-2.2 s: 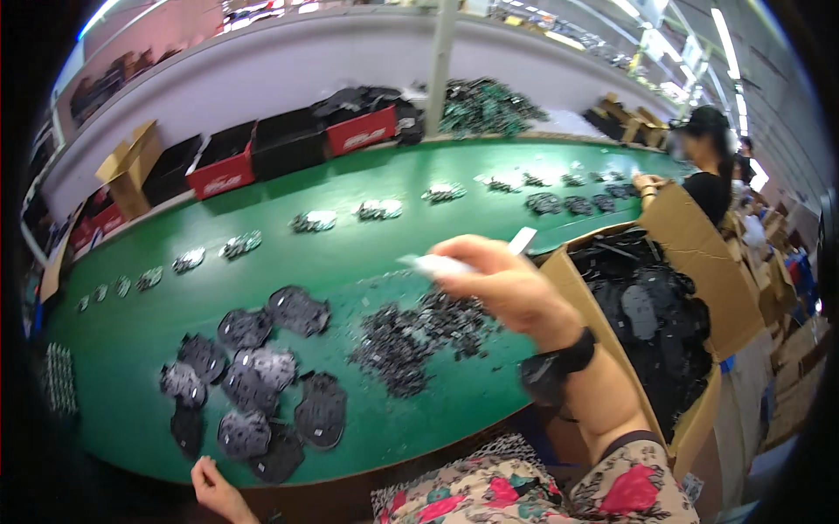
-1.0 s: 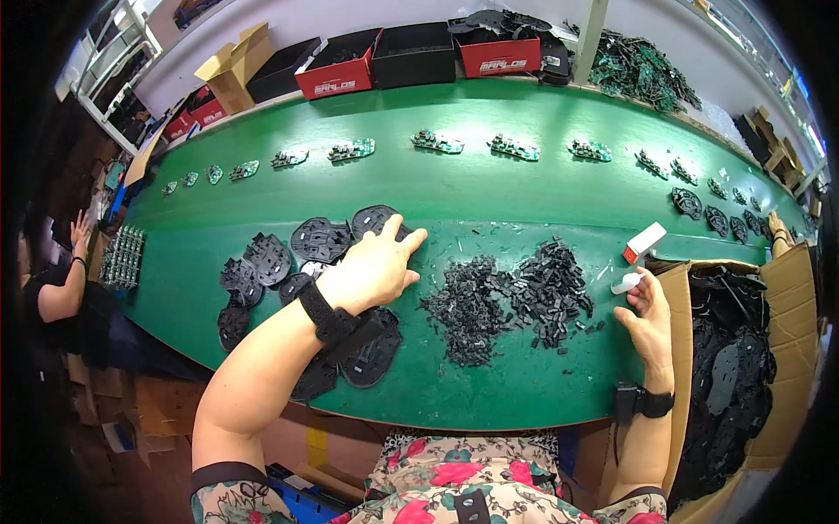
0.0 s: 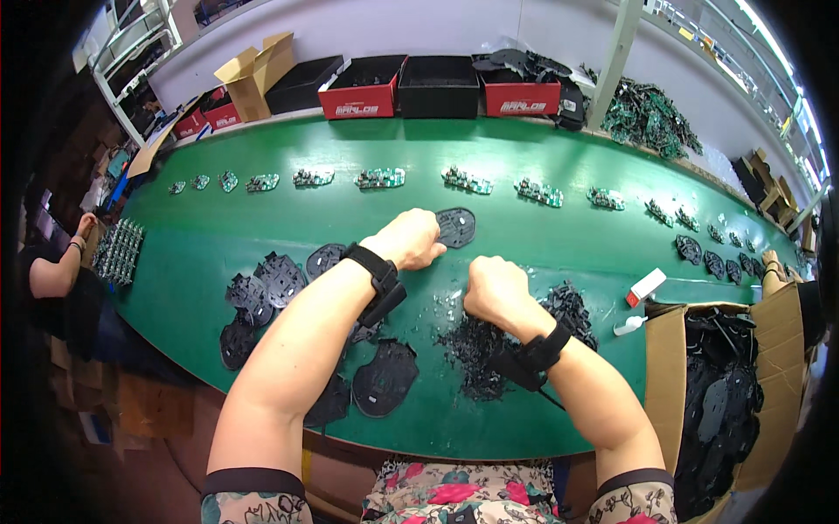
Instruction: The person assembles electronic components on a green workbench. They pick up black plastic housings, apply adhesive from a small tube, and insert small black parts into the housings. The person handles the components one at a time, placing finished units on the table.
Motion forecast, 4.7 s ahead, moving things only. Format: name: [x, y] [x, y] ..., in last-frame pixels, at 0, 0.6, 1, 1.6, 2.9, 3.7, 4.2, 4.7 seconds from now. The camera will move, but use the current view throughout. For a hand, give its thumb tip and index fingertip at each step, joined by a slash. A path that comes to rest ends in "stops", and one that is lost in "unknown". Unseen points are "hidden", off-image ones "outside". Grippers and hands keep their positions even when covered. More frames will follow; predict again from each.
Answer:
black plastic mouse housing: [448, 228] [462, 234] [461, 232] [494, 228] stops
left hand: [436, 254]/[423, 249] [458, 236]/[456, 219] [433, 251]/[435, 232] [479, 195]/[475, 194] [480, 220]/[477, 217] [482, 221]/[477, 214] [472, 203]/[462, 206] [343, 287]/[334, 261]
right hand: [477, 290]/[479, 287] [489, 233]/[490, 232] [486, 197]/[485, 199] [483, 191]/[485, 194] [499, 227]/[504, 224] [500, 228]/[509, 224] [526, 205]/[532, 207] [540, 301]/[541, 294]

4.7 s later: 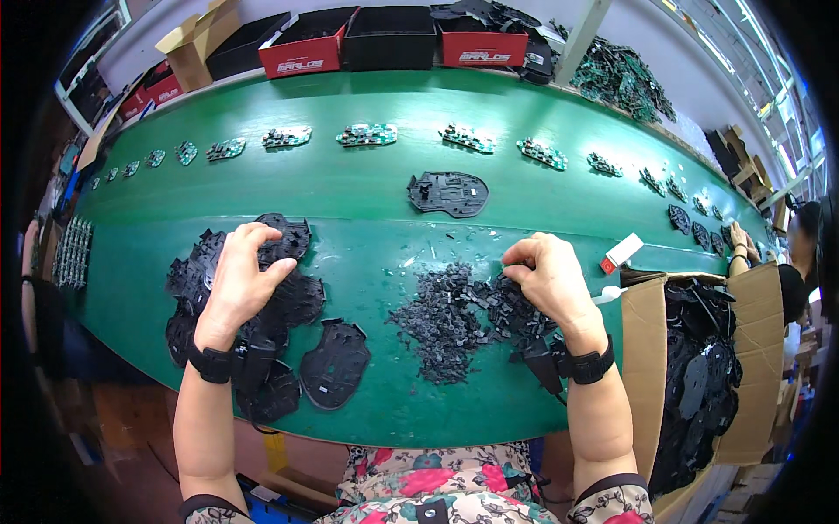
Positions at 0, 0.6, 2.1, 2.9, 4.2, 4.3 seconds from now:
black plastic mouse housing: [286, 236] [286, 237] [383, 187] [400, 186] [430, 186] [430, 186]
left hand: [286, 266]/[274, 236] [306, 262]/[302, 214] [345, 202]/[369, 193] [355, 189]/[386, 181] [423, 176]/[424, 174] [424, 177]/[425, 174]
right hand: [510, 271]/[511, 263] [504, 256]/[492, 241] [482, 181]/[488, 176] [459, 257]/[464, 251] [445, 170]/[443, 165] [442, 172]/[445, 166]

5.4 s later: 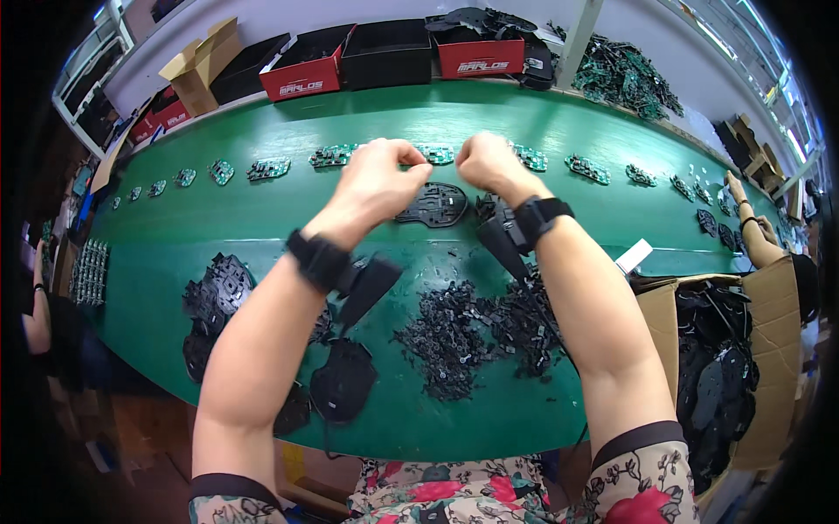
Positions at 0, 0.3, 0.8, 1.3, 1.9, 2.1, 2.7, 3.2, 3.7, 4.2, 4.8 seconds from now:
black plastic mouse housing: [342, 380] [342, 380] [340, 379] [340, 377] [353, 329] [336, 243] [351, 203] [339, 208] stops
left hand: [418, 176]/[409, 173] [347, 380]/[334, 355] [356, 423]/[339, 401] [359, 404]/[351, 372] [342, 308]/[338, 276] [312, 232]/[300, 208] [331, 198]/[314, 183] [386, 342]/[382, 331] [392, 337]/[387, 330] [357, 333]/[358, 329] [372, 268]/[373, 265]
right hand: [460, 169]/[456, 165] [525, 235]/[525, 229] [514, 270]/[521, 269] [489, 262]/[484, 259] [460, 188]/[457, 186] [460, 188]/[460, 189] [467, 179]/[471, 183] [459, 208]/[464, 205] [440, 301]/[449, 298] [376, 342]/[369, 335] [381, 270]/[389, 273]

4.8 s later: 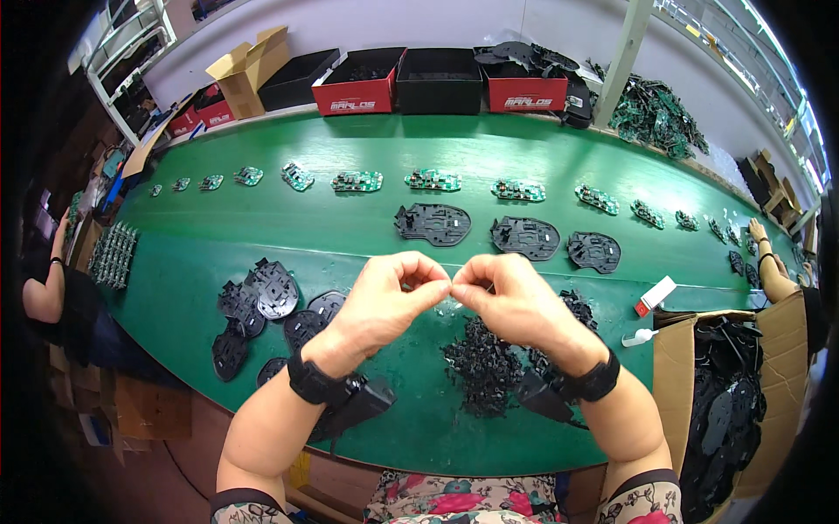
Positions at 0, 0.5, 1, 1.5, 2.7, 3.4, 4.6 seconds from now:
black plastic mouse housing: [328, 307] hidden hidden hidden hidden [349, 324] [381, 292]
left hand: [447, 287]/[446, 284] [451, 211]/[447, 209] [448, 213]/[446, 211] [453, 217]/[449, 213] [464, 211]/[463, 208] [347, 330]/[343, 315] [384, 340]/[398, 304]
right hand: [456, 289]/[459, 293] [472, 207]/[473, 207] [477, 212]/[472, 208] [479, 219]/[473, 215] [488, 214]/[491, 209] [554, 310]/[555, 302] [504, 224]/[508, 223]

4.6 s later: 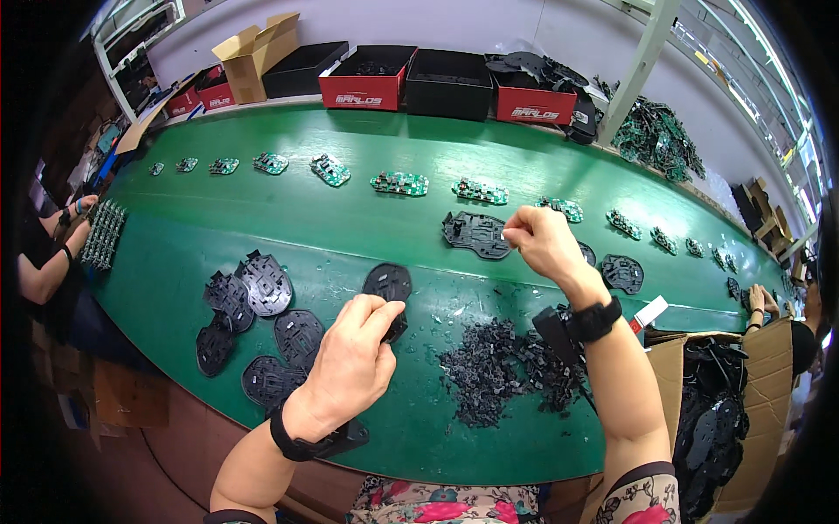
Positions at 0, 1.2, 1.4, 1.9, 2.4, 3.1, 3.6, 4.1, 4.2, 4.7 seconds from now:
black plastic mouse housing: [387, 296] [421, 231] [421, 232] [475, 242] stops
left hand: [382, 345]/[399, 309] [383, 236]/[390, 238] [383, 234]/[395, 236] [388, 352]/[408, 347] [436, 316]/[438, 292] [454, 237]/[450, 233] [444, 220]/[443, 217] [453, 219]/[452, 213] [453, 217]/[450, 211] [463, 213]/[448, 205]
right hand: [506, 233]/[510, 232] [498, 224]/[510, 214] [502, 234]/[508, 231] [464, 323]/[474, 317] [435, 299]/[436, 290] [461, 234]/[458, 231] [478, 211]/[473, 208] [470, 221]/[473, 215] [471, 221]/[475, 216] [475, 222]/[479, 218]

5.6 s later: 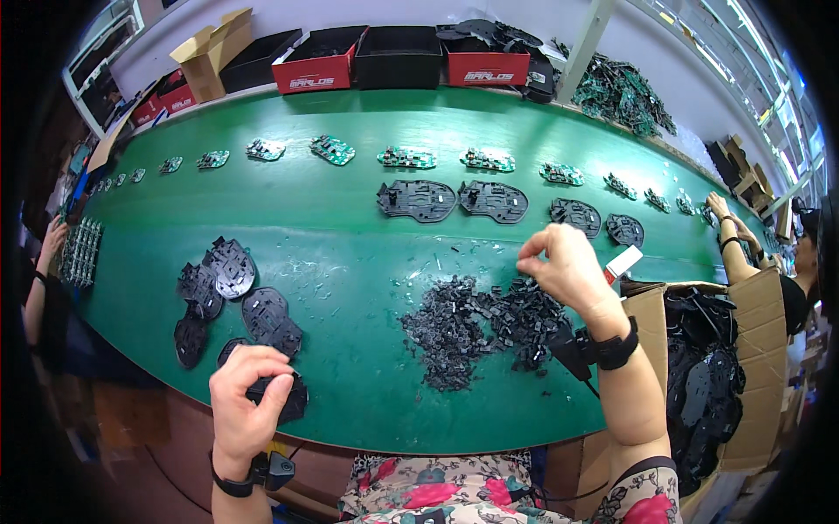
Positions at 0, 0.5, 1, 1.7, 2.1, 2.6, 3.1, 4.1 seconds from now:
black plastic mouse housing: [269, 320] [269, 320] [300, 294] [357, 218] [377, 193] [373, 199] stops
left hand: [289, 379]/[285, 372] [287, 361]/[269, 341] [327, 342]/[326, 334] [328, 244]/[332, 235] [341, 208]/[348, 205] [331, 288]/[341, 273] [365, 345]/[374, 335] [390, 279]/[407, 289]
right hand: [526, 264]/[529, 258] [536, 267]/[537, 265] [456, 184]/[459, 183] [453, 196]/[463, 187] [466, 182]/[464, 181] [461, 284]/[464, 280] [462, 272]/[465, 269] [415, 285]/[412, 280]

